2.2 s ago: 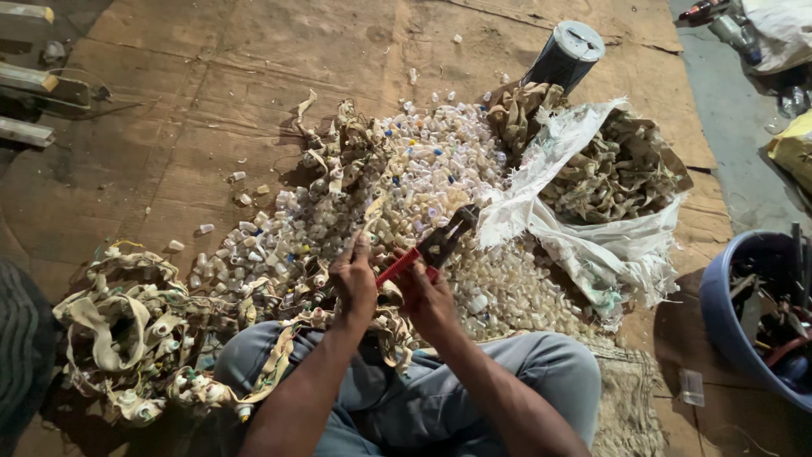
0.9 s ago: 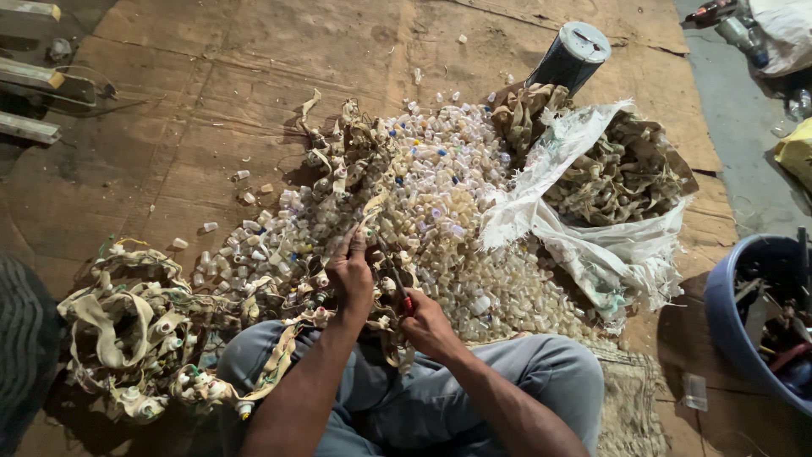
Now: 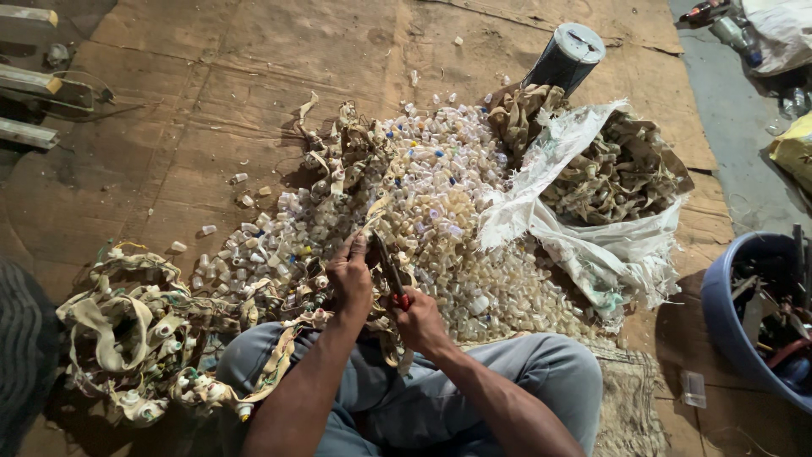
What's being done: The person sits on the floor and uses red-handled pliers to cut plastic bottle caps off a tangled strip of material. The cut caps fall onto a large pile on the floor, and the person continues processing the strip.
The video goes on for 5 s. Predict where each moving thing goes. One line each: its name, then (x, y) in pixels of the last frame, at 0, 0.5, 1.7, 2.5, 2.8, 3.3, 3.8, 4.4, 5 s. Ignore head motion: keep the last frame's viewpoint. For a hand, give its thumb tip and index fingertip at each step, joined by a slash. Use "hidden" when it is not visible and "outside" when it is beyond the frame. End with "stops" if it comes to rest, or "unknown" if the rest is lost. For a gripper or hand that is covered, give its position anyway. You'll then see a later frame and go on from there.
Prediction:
red-handled pliers: (391, 274) (415, 269) (418, 260) (444, 253) (425, 246) (408, 259) (407, 275) stops
left hand: (359, 238)/(361, 232) (357, 240)/(364, 234) (345, 244)/(352, 238) (354, 249)/(366, 235) (365, 269)/(379, 259) (386, 265)/(389, 258) (360, 245)/(351, 233) (370, 246)/(371, 239) (375, 250)/(379, 244)
right hand: (387, 301)/(393, 308) (405, 278)/(395, 276) (400, 277)/(391, 268) (430, 290)/(424, 268) (420, 283)/(416, 272) (415, 300)/(398, 268) (412, 314)/(402, 283) (421, 307)/(410, 268) (421, 314)/(406, 282)

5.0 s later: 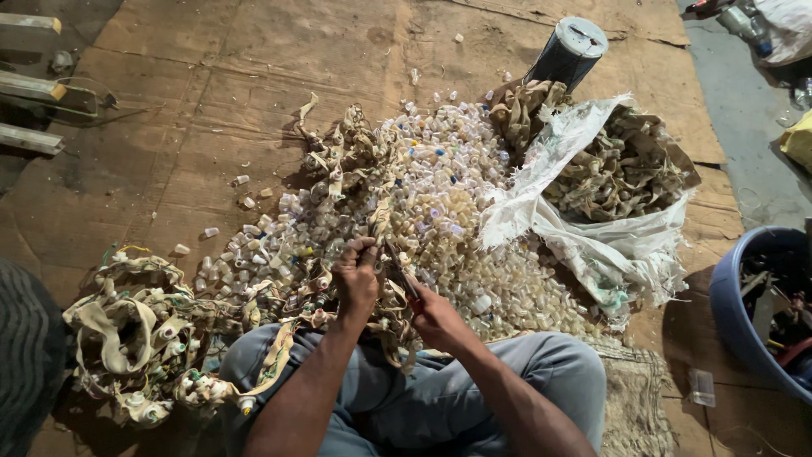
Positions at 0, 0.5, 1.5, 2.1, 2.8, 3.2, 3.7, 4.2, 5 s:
red-handled pliers: (403, 277) (400, 274) (393, 276) (398, 285) (426, 250) (424, 261) (396, 291) (396, 288) (393, 281)
tangled beige strip with caps: (386, 284) (381, 283) (373, 279) (368, 275) (383, 286) stops
left hand: (373, 248)/(376, 242) (372, 246)/(373, 239) (361, 233)/(356, 231) (347, 232)/(343, 231) (372, 247)/(374, 248) (351, 240)/(351, 240) (358, 235)/(353, 235) (371, 243)/(366, 244) (368, 244)/(366, 246)
right hand: (419, 312)/(404, 280) (403, 307)/(397, 289) (389, 297)/(390, 302) (402, 308)/(406, 315) (414, 265)/(409, 264) (398, 290)/(394, 283) (400, 335)/(392, 318) (399, 334)/(393, 321) (384, 313)/(388, 319)

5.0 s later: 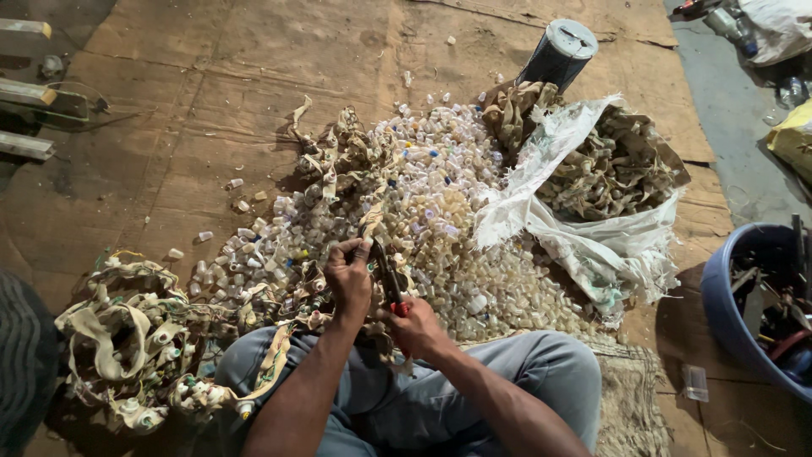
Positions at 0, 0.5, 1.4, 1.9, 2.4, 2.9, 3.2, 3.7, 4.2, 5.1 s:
red-handled pliers: (390, 281) (398, 274) (424, 250) (429, 243) (426, 249) (402, 270) (401, 281) (398, 286) (398, 282) (398, 275)
tangled beige strip with caps: (376, 284) (369, 280) (374, 272) (392, 291) (378, 275) (374, 282) (377, 280) (378, 285) (383, 287) (385, 287)
left hand: (364, 244)/(362, 246) (344, 235)/(343, 237) (345, 238)/(348, 225) (383, 265)/(391, 265) (368, 254)/(375, 242) (352, 246)/(355, 228) (351, 243)/(350, 229) (353, 244)/(358, 244) (365, 241)/(361, 236) (369, 244)/(362, 236)
right hand: (381, 312)/(385, 319) (391, 290)/(392, 313) (408, 277)/(403, 279) (419, 279)/(424, 281) (422, 288)/(420, 268) (430, 306)/(417, 262) (420, 319)/(413, 277) (416, 316)/(406, 283) (416, 313)/(409, 276) (417, 314)/(412, 271)

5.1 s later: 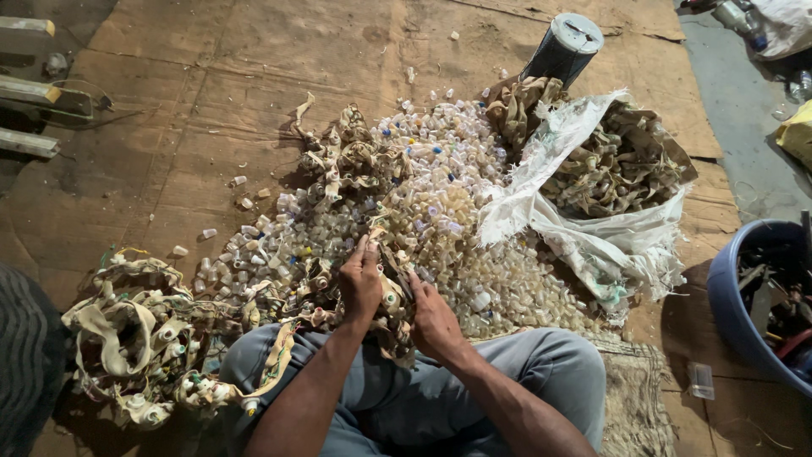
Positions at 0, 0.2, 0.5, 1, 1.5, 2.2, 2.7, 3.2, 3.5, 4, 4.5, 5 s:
red-handled pliers: (401, 275) (402, 275) (401, 275) (395, 281) (394, 274) (398, 276) (394, 270) (399, 269) (420, 259) (435, 247) (404, 274) (400, 278)
left hand: (372, 244)/(365, 236) (369, 245)/(365, 237) (367, 244)/(365, 234) (358, 239)/(369, 240) (362, 238)/(361, 236) (356, 233)/(356, 229) (357, 231)/(354, 224) (353, 232)/(355, 223) (356, 231)/(357, 225) (355, 236)/(358, 228) (357, 236)/(356, 225) (368, 239)/(366, 230)
right hand: (420, 314)/(415, 271) (421, 308)/(415, 269) (410, 301)/(411, 272) (388, 309)/(394, 311) (398, 299)/(395, 294) (403, 301)/(405, 299) (397, 294)/(403, 299) (406, 305)/(403, 294) (423, 300)/(426, 286) (416, 297)/(419, 279) (416, 302)/(414, 301) (408, 311)/(405, 306)

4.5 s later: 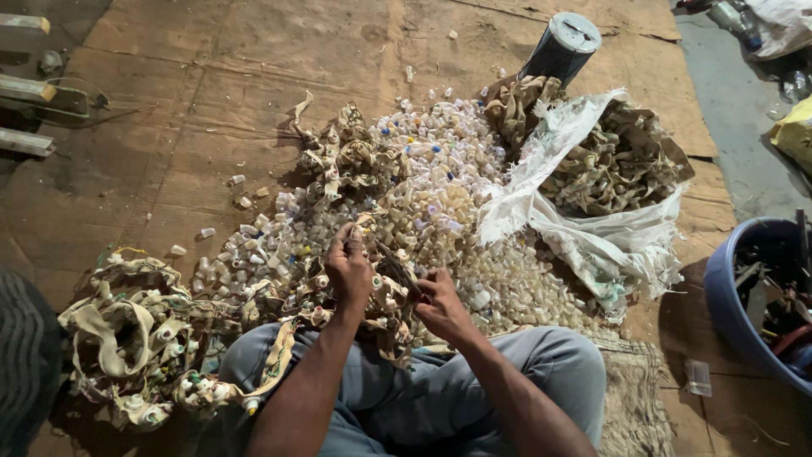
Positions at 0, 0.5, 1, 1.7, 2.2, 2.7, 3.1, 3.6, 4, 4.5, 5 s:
red-handled pliers: (403, 273) (400, 277) (397, 274) (425, 260) (410, 258) (410, 253) (452, 226) (414, 248) (426, 233) (439, 227) (405, 269)
tangled beige strip with caps: (382, 282) (387, 287) (387, 290) (379, 284) (381, 265) (370, 283) (366, 278) (366, 279) (382, 293) (377, 291) (370, 285)
left hand: (356, 236)/(354, 225) (367, 239)/(364, 229) (368, 240)/(366, 231) (355, 237)/(358, 229) (357, 251)/(360, 239) (336, 239)/(341, 228) (343, 258)/(353, 242) (349, 262)/(347, 242) (371, 275)/(363, 272) (363, 270)/(358, 273) (335, 244)/(346, 249)
right hand: (415, 301)/(413, 300) (407, 311)/(404, 305) (418, 279)/(407, 289) (416, 268)/(417, 287) (397, 260)/(391, 270) (389, 282)/(386, 278) (440, 278)/(429, 238) (414, 293)/(395, 268) (419, 282)/(402, 250) (431, 274)/(414, 249) (425, 303)/(408, 256)

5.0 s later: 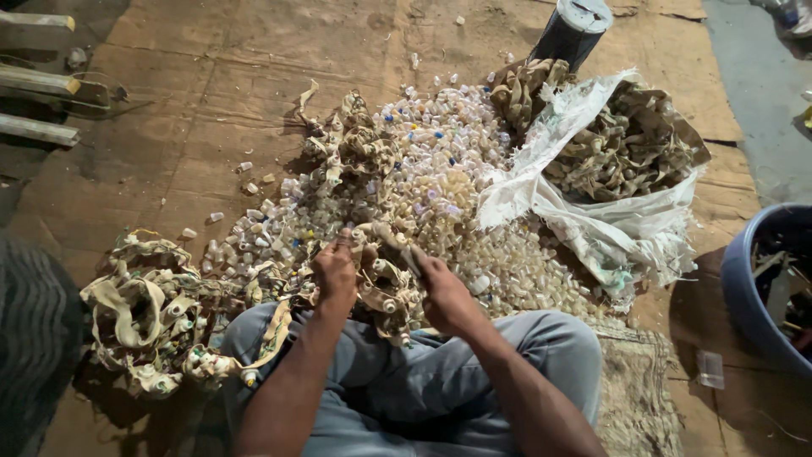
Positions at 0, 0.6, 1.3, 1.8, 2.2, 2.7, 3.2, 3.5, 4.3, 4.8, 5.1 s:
red-handled pliers: (411, 258) (399, 259) (396, 264) (400, 268) (418, 246) (403, 258) (414, 257) (426, 241) (399, 263) (398, 263) (392, 263)
tangled beige strip with caps: (378, 274) (379, 280) (371, 286) (371, 278) (378, 282) (366, 266) (366, 263) (381, 283) stops
left hand: (344, 234)/(355, 239) (360, 230)/(356, 248) (379, 233)/(375, 220) (357, 229)/(348, 215) (359, 237)/(356, 225) (337, 219)/(331, 207) (333, 235)/(330, 224) (354, 232)/(350, 221) (366, 237)/(361, 220) (367, 240)/(367, 225) (362, 236)/(361, 221)
right hand: (430, 292)/(414, 244) (432, 294)/(414, 249) (422, 312)/(395, 270) (417, 309)/(401, 267) (400, 290)/(390, 251) (396, 320)/(379, 277) (392, 307)/(391, 261) (410, 295)/(408, 257) (421, 299)/(406, 256) (415, 293)/(403, 259) (390, 293)/(389, 286)

